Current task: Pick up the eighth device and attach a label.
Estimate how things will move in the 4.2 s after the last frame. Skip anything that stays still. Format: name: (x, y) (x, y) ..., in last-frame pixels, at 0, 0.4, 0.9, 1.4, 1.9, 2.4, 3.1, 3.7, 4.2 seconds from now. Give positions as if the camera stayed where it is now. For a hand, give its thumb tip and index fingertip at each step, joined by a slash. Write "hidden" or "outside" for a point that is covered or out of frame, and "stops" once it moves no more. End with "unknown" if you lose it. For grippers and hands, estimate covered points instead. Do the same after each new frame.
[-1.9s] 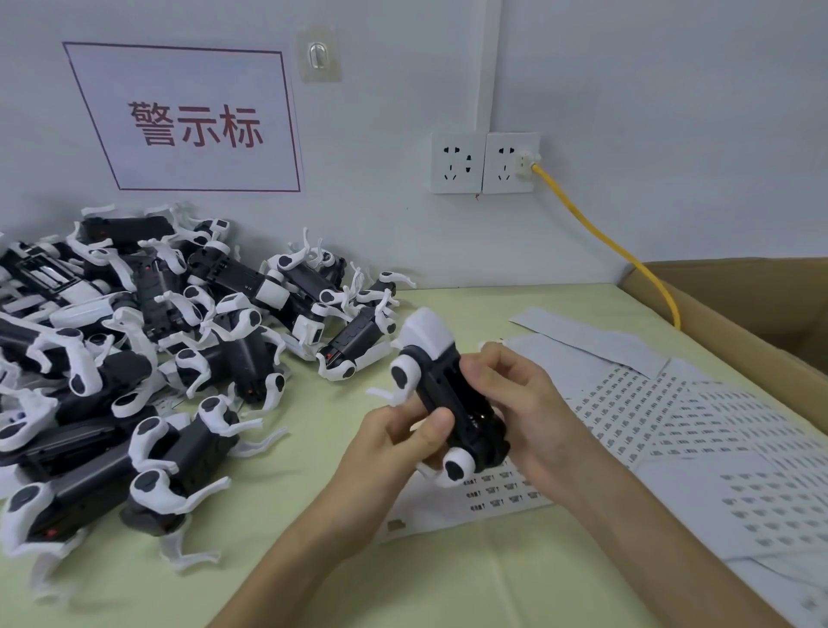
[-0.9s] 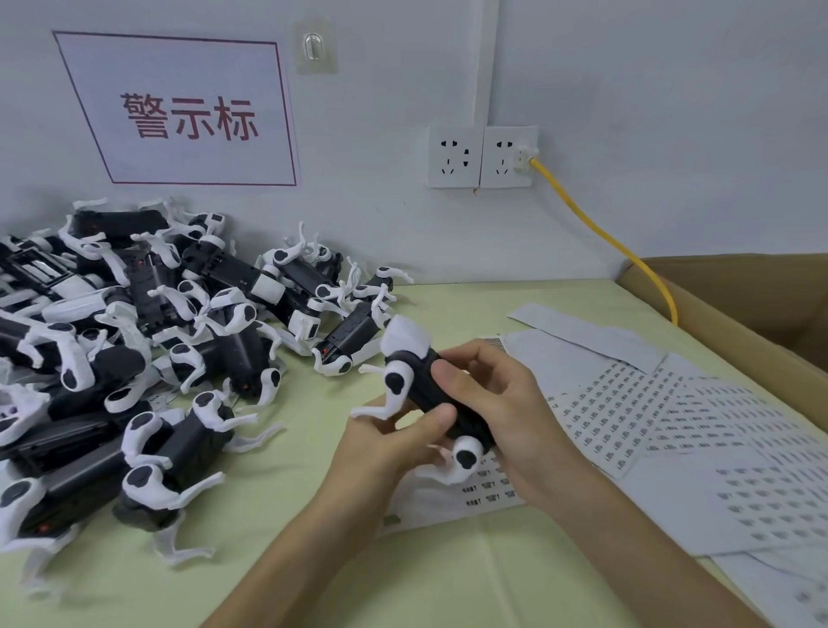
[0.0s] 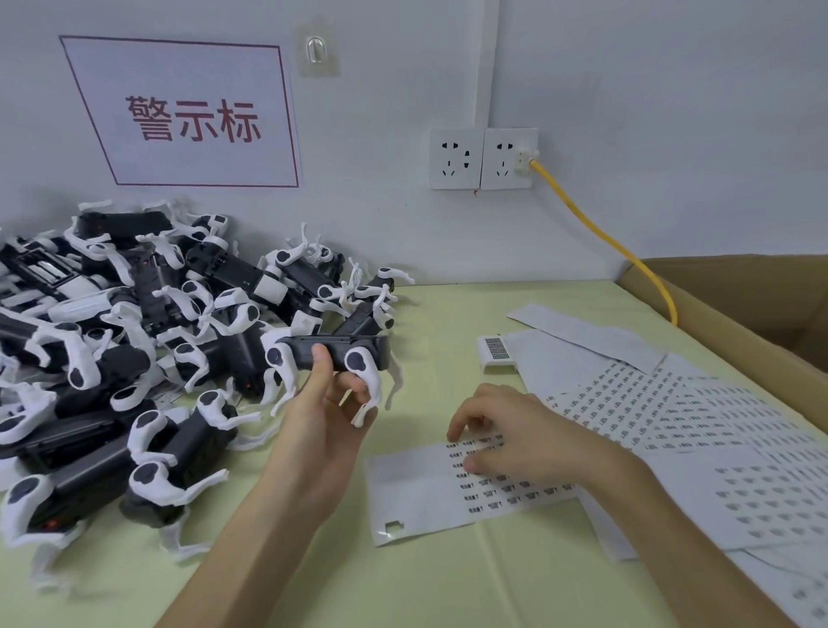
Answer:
black and white robot dog toy: (333, 352) (337, 349) (361, 341) (362, 335) (364, 332) (376, 331) (376, 328) (318, 322) (336, 328)
white sheet of labels: (466, 483) (470, 484) (459, 444) (443, 443) (432, 442) (432, 454) (433, 452) (397, 413) (428, 468)
left hand: (326, 340)/(355, 388) (344, 351)/(354, 381) (421, 392)/(424, 370) (421, 405)/(428, 356) (422, 404)/(382, 349) (420, 406)/(380, 336) (411, 417)/(382, 332) (355, 354)/(313, 321) (383, 375)/(366, 341)
right hand: (460, 458)/(447, 441) (474, 482)/(469, 433) (464, 395)/(452, 386) (449, 393)/(446, 384) (431, 405)/(439, 391) (442, 399)/(448, 408) (454, 375)/(451, 385) (488, 390)/(483, 402) (455, 363)/(453, 374)

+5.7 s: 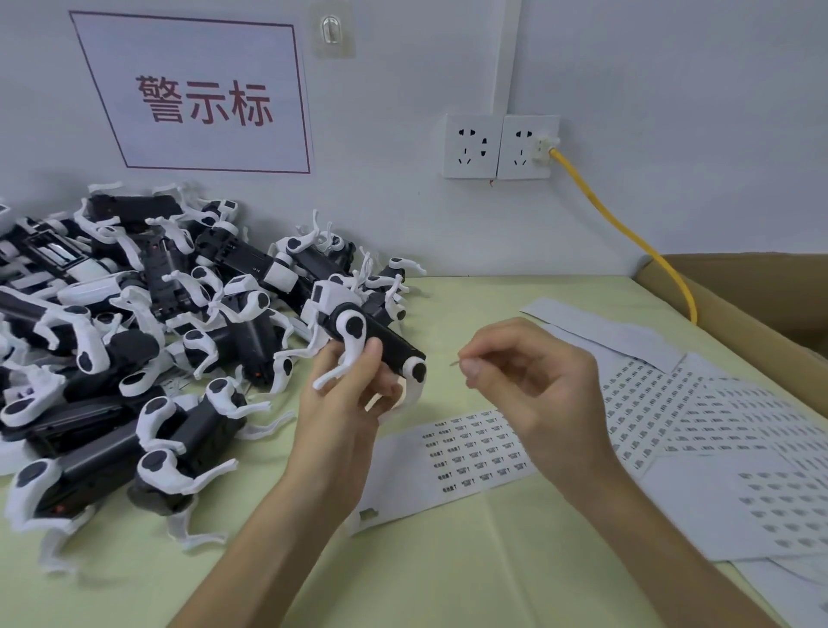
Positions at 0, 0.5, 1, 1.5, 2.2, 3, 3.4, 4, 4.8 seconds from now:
black and white robot dog toy: (365, 337) (378, 336) (404, 346) (398, 348) (391, 342) (373, 335) stops
small white label: (455, 363) (442, 371) (443, 363) (437, 367) (435, 367) (407, 357) (396, 350) hidden hidden
left hand: (380, 343)/(371, 358) (379, 342)/(391, 329) (445, 377)/(428, 361) (445, 379)/(421, 369) (428, 372)/(407, 390) (399, 355)/(393, 373) (387, 345)/(406, 361) (390, 349)/(397, 374) (390, 344)/(404, 368)
right hand: (463, 366)/(464, 365) (447, 373)/(474, 318) (445, 366)/(500, 363) (439, 370)/(487, 377) (436, 370)/(474, 395) (442, 367)/(482, 395) (424, 377)/(430, 330) (418, 386)/(427, 338) (418, 386)/(427, 340)

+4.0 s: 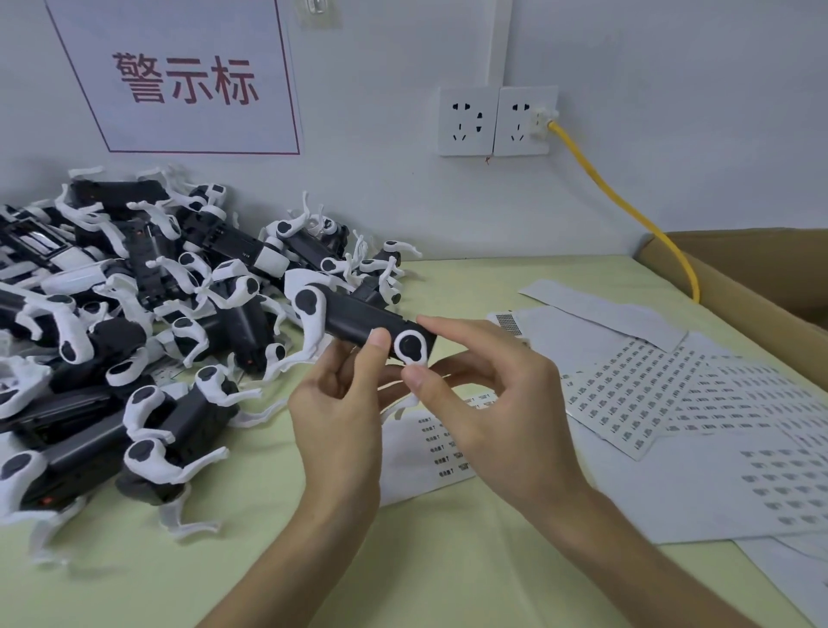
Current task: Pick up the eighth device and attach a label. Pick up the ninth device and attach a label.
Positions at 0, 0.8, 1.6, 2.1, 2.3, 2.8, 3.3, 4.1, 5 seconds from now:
black and white robot dog toy: (358, 321) (360, 322) (366, 319) (369, 316) (372, 312) (374, 320) (642, 261) hidden hidden
black and white robot dog toy: hidden hidden hidden hidden hidden hidden (359, 311) (359, 311) (427, 309)
white sheet of labels: (424, 453) (424, 453) (424, 453) (424, 453) (424, 453) (424, 453) (488, 439) (475, 429) (449, 436)
left hand: (381, 331)/(389, 357) (382, 326)/(397, 351) (391, 330)/(397, 355) (364, 326)/(401, 342) (344, 316)/(402, 331) (401, 333)/(403, 335) (439, 423)/(450, 411) (449, 408)/(464, 380) (430, 352)/(385, 294)
right hand: (411, 368)/(420, 319) (412, 369)/(419, 321) (415, 370)/(425, 319) (415, 366)/(424, 321) (417, 366)/(429, 322) (401, 384)/(416, 326) (664, 270)/(631, 282) (456, 301)/(448, 297) (445, 323)/(411, 254)

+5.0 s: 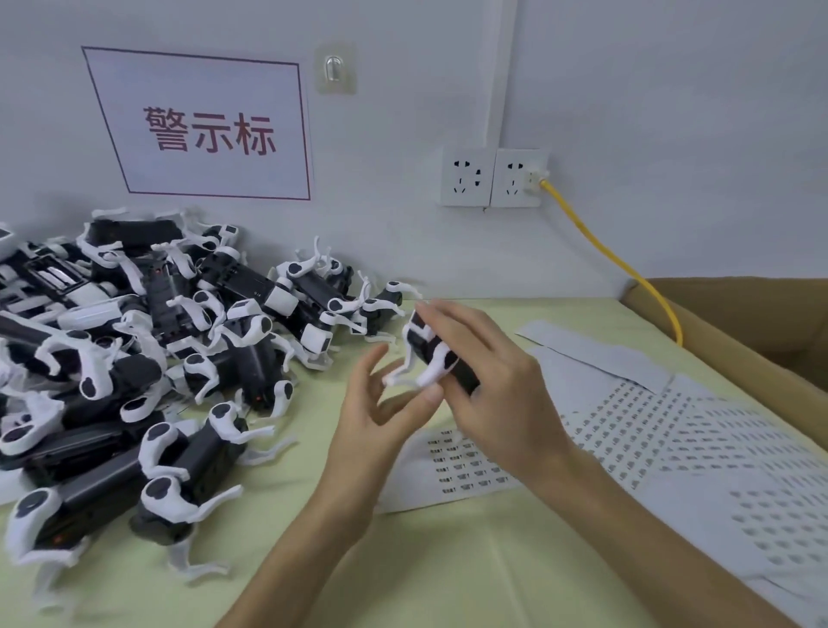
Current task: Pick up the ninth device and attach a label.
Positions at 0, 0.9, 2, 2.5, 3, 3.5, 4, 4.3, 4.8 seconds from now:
black and white robot dog toy: (440, 354) (437, 368) (461, 400) (443, 383) (437, 388) (411, 379) (428, 366) (421, 371) (419, 369)
left hand: (441, 394)/(396, 337) (425, 371)/(456, 363) (447, 410)/(463, 410) (421, 386)/(460, 379) (432, 389)/(456, 386) (416, 385)/(425, 389) (413, 375)/(453, 362) (401, 371)/(444, 360) (404, 370)/(443, 364)
right hand: (452, 365)/(423, 302) (440, 395)/(453, 371) (467, 375)/(491, 392) (461, 376)/(441, 360) (433, 391)/(431, 373) (430, 390)/(406, 383) (436, 399)/(441, 348) (427, 413)/(427, 336) (436, 383)/(435, 359)

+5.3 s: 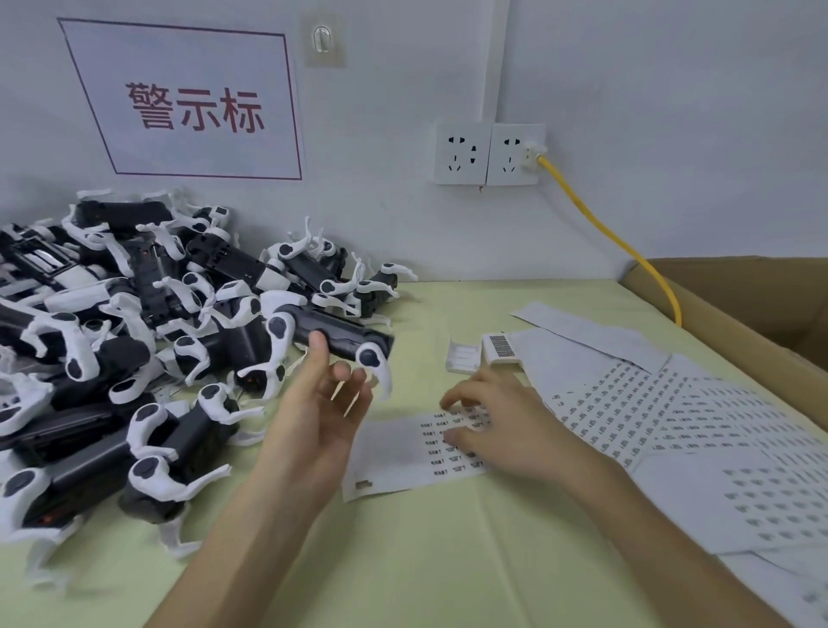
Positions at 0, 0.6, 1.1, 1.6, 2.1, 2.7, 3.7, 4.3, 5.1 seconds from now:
black and white robot dog toy: (330, 333) (349, 330) (383, 331) (372, 329) (376, 327) (364, 329) (354, 324) (351, 322) (349, 331)
white sheet of labels: (427, 449) (435, 428) (437, 429) (421, 431) (418, 442) (422, 445) (429, 520) stops
small white label: hidden hidden hidden hidden hidden (441, 377) (443, 359) (423, 370) hidden
left hand: (323, 329)/(340, 356) (410, 380)/(402, 368) (423, 401)/(432, 390) (420, 386)/(426, 377) (421, 393)/(410, 359) (390, 367)/(390, 360) (361, 329)/(415, 348) (355, 327)/(408, 344) (349, 330)/(378, 366)
right hand: (439, 433)/(438, 404) (449, 381)/(435, 385) (474, 371)/(448, 384) (430, 386)/(433, 370) (443, 380)/(439, 387) (453, 363)/(452, 375) (458, 356)/(449, 355) (449, 361)/(437, 351) (434, 377)/(430, 384)

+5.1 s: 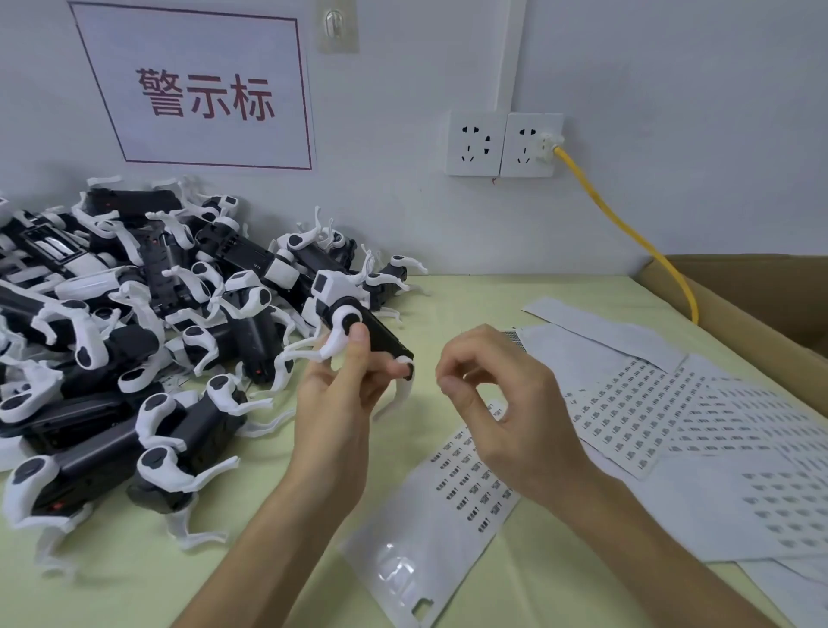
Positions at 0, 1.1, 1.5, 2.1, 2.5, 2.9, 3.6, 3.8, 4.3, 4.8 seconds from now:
black and white robot dog toy: (360, 324) (384, 349) (397, 356) (383, 350) (381, 343) (387, 341) (392, 338) (393, 335) (380, 335) (384, 332)
left hand: (360, 323)/(388, 359) (407, 368)/(407, 377) (423, 386)/(415, 372) (402, 358)/(407, 349) (402, 351)/(406, 360) (435, 373)/(429, 336) (429, 373)/(413, 333) (430, 369)/(411, 329) (425, 371)/(421, 345) (425, 372)/(412, 347)
right hand: (446, 372)/(443, 379) (422, 376)/(465, 296) (432, 379)/(462, 312) (427, 377)/(453, 327) (423, 376)/(452, 327) (432, 370)/(466, 310) (436, 368)/(467, 316) (436, 367)/(468, 321) (453, 356)/(468, 309) (458, 363)/(472, 310)

